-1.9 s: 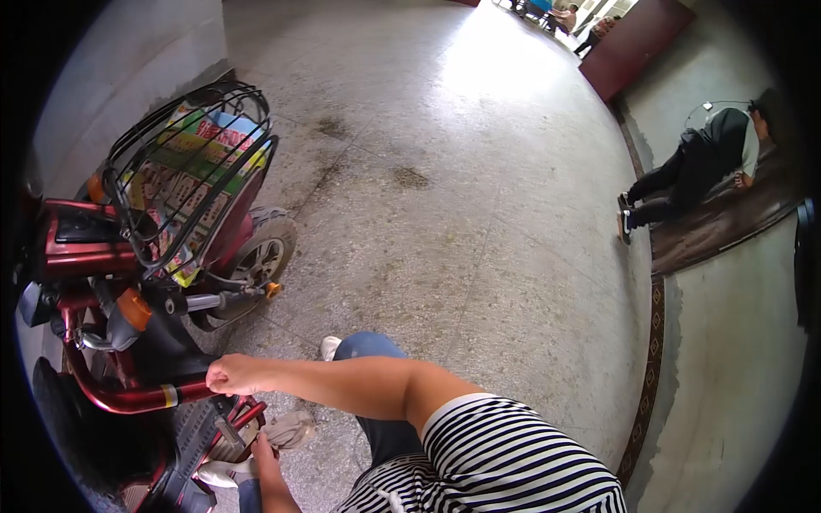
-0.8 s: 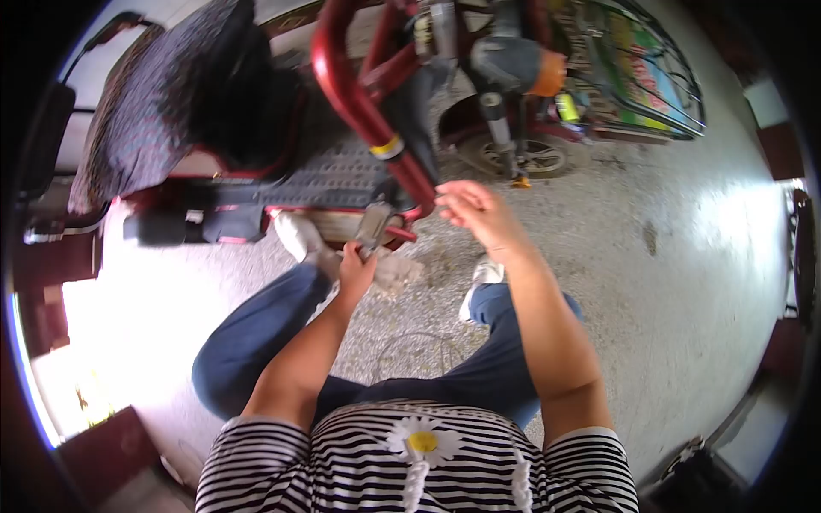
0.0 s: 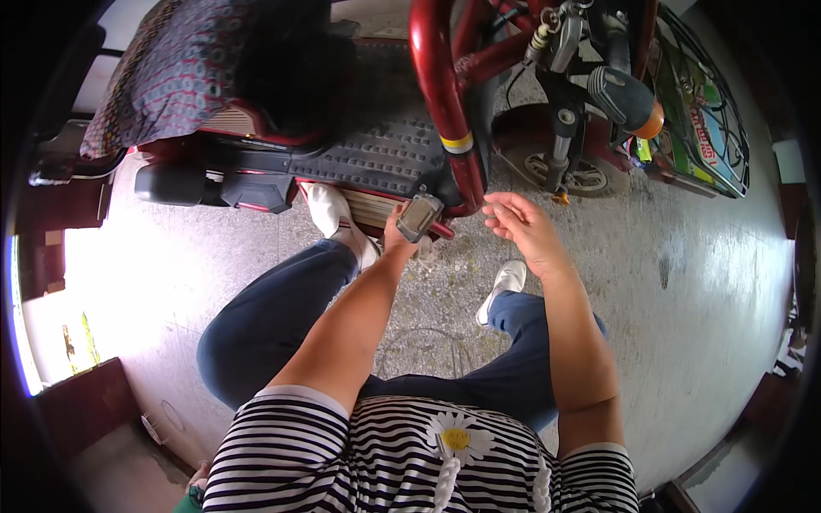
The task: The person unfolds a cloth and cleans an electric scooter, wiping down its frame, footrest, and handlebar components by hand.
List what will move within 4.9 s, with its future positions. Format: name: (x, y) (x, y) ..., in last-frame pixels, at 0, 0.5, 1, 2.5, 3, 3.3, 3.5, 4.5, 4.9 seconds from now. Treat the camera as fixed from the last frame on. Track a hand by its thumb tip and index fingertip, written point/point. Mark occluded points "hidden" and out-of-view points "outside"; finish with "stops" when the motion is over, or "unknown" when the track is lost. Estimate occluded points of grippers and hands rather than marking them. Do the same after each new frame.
beige cleaning cloth: (418, 246) (426, 323) (432, 359) outside (406, 39) (480, 196) (480, 150) (481, 195) (476, 249)
left hand: (417, 221)/(413, 205) (421, 277)/(425, 280) (411, 324)/(423, 312) (378, 54)/(412, 47) (355, 61)/(411, 55) (373, 53)/(409, 55) (423, 56)/(423, 46) (410, 101)/(394, 80) (506, 231)/(498, 168)
right hand: (495, 203)/(488, 198) (468, 258)/(464, 249) (469, 351)/(450, 330) outside (425, 51)/(436, 54) (489, 150)/(503, 142) (493, 74)/(509, 68) (497, 160)/(506, 158) (544, 168)/(511, 152)

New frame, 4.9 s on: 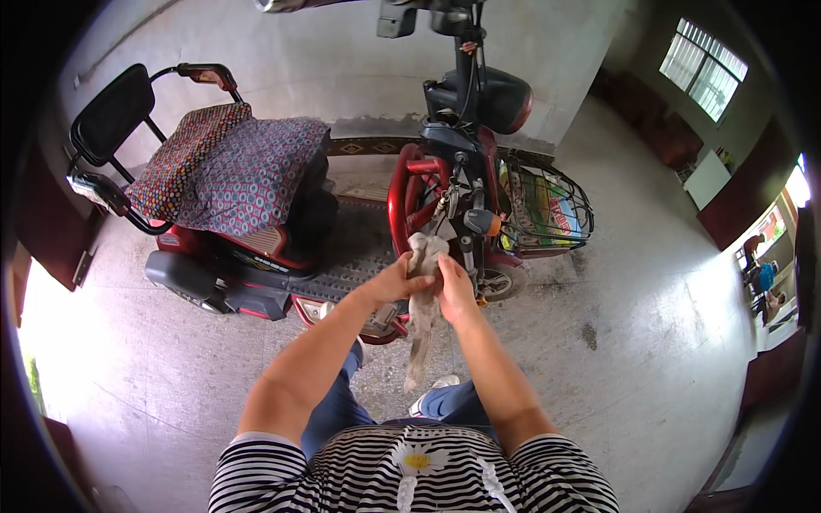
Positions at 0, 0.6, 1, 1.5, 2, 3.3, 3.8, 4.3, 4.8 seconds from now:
beige cleaning cloth: (422, 289) (381, 216) (377, 224) (383, 194) (345, 241) (320, 252) (346, 251) (391, 266) (415, 273)
left hand: (431, 272)/(427, 258) (361, 164)/(375, 166) (355, 171)/(371, 172) (359, 168)/(374, 166) (324, 207)/(336, 206) (293, 217)/(308, 214) (331, 208)/(338, 209) (390, 183)/(389, 180) (438, 178)/(443, 168)
right hand: (442, 253)/(431, 252) (518, 201)/(525, 190) (515, 197)/(521, 185) (515, 200)/(520, 191) (513, 193)/(519, 187) (520, 197)/(521, 188) (518, 191)/(521, 183) stops

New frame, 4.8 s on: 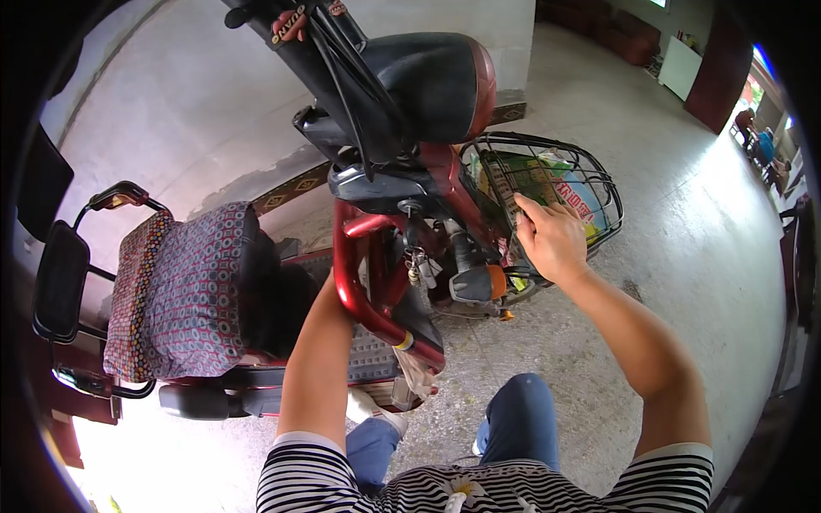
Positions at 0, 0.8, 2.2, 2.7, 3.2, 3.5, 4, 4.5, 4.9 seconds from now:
beige cleaning cloth: (413, 368) (414, 360) hidden (386, 346) (423, 331) (406, 309) (390, 286) (401, 306) (417, 346)
left hand: (395, 225)/(396, 208) (384, 212)/(388, 200) (361, 293)/(361, 278) (345, 294)/(352, 281) (405, 232)/(412, 218) (377, 246)/(376, 233) (362, 206)/(361, 201) (378, 267)/(379, 241) (405, 255)/(421, 218)
right hand: (523, 215)/(523, 197) (524, 216)/(524, 199) (531, 216)/(533, 202) (537, 216)/(540, 212) (534, 214)/(536, 208) (532, 217)/(534, 206) (530, 214)/(530, 199) (534, 217)/(535, 208) (536, 217)/(536, 209)

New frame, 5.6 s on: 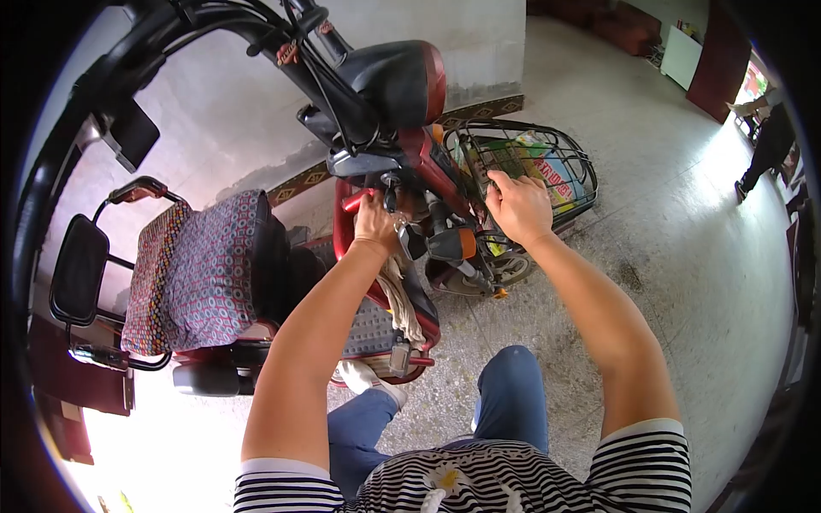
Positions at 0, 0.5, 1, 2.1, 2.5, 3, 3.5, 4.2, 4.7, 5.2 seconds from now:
beige cleaning cloth: (399, 298) (391, 258) (405, 315) (440, 272) (443, 283) (464, 301) (439, 337) (434, 294) (430, 261) (450, 321)
left hand: (400, 229)/(407, 203) (438, 224)/(431, 207) (423, 235)/(425, 230) (425, 251)/(414, 250) (428, 223)/(422, 221) (454, 279)/(454, 281) (430, 236)/(429, 234) (419, 233)/(425, 232) (431, 260)/(428, 255) (445, 287)/(433, 282)

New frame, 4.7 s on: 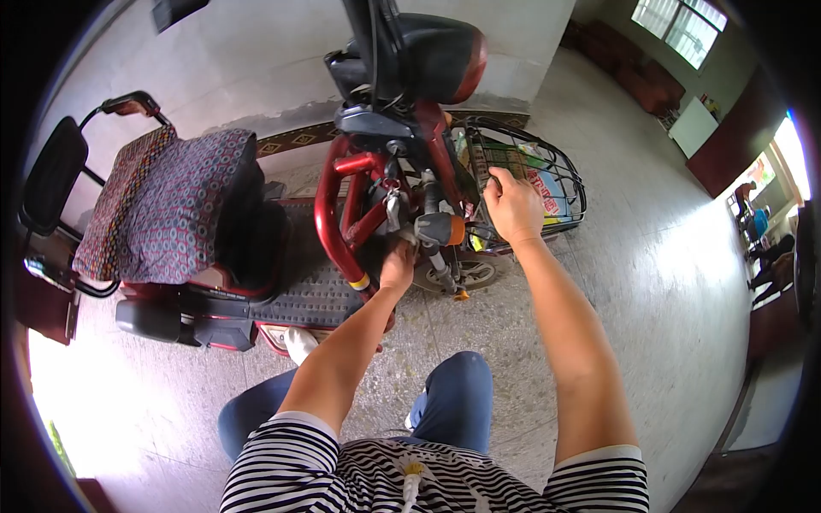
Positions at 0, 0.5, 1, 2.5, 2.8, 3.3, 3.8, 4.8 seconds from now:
beige cleaning cloth: (405, 244) (413, 308) (377, 289) (413, 262) stops
left hand: (407, 242)/(405, 237) (416, 272)/(404, 265) (374, 278)/(372, 269) (399, 281)/(390, 274) (396, 275)/(387, 270) (393, 274)/(386, 266) (400, 282)/(391, 275) (404, 279)/(403, 271)
right hand: (494, 180)/(496, 172) (490, 179)/(492, 171) (448, 280)/(448, 268) (422, 209)/(426, 205) (416, 207)/(414, 202) (419, 204)/(418, 202) (418, 218)/(423, 213) (407, 227)/(413, 214)

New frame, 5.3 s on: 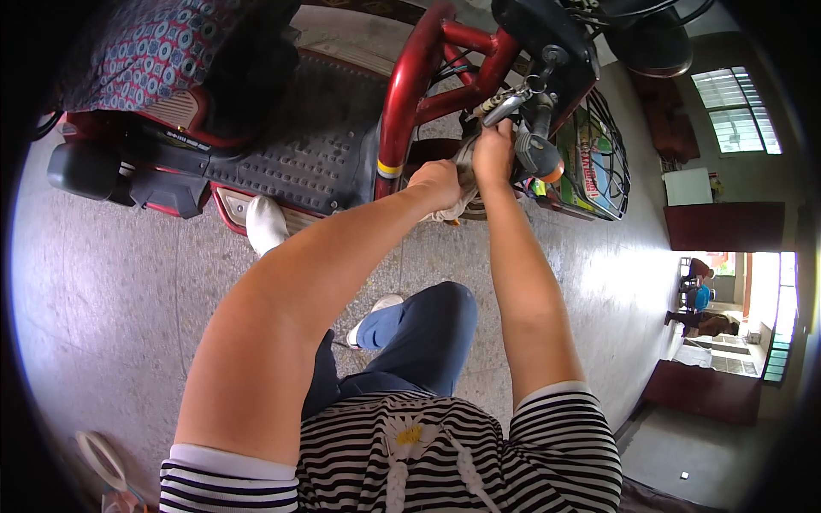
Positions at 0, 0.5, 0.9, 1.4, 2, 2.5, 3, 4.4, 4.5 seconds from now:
beige cleaning cloth: (463, 180) (440, 219) (439, 233) (434, 203) (465, 169) (455, 155) (409, 200) (449, 180) (451, 180)
left hand: (452, 186)/(448, 177) (460, 186)/(451, 180) (458, 184)/(451, 179) (441, 153)/(440, 138) (469, 140)/(453, 137) (459, 119)/(446, 113) (437, 124)/(442, 109) (464, 135)/(458, 135) (469, 135)/(462, 134)
right hand: (488, 131)/(485, 120) (494, 124)/(495, 122) (497, 127)/(504, 122) (500, 133)/(504, 132) (492, 136)/(494, 136) (487, 137)/(490, 128) (483, 136)/(486, 130) (483, 147)/(485, 136) (489, 156)/(492, 142)

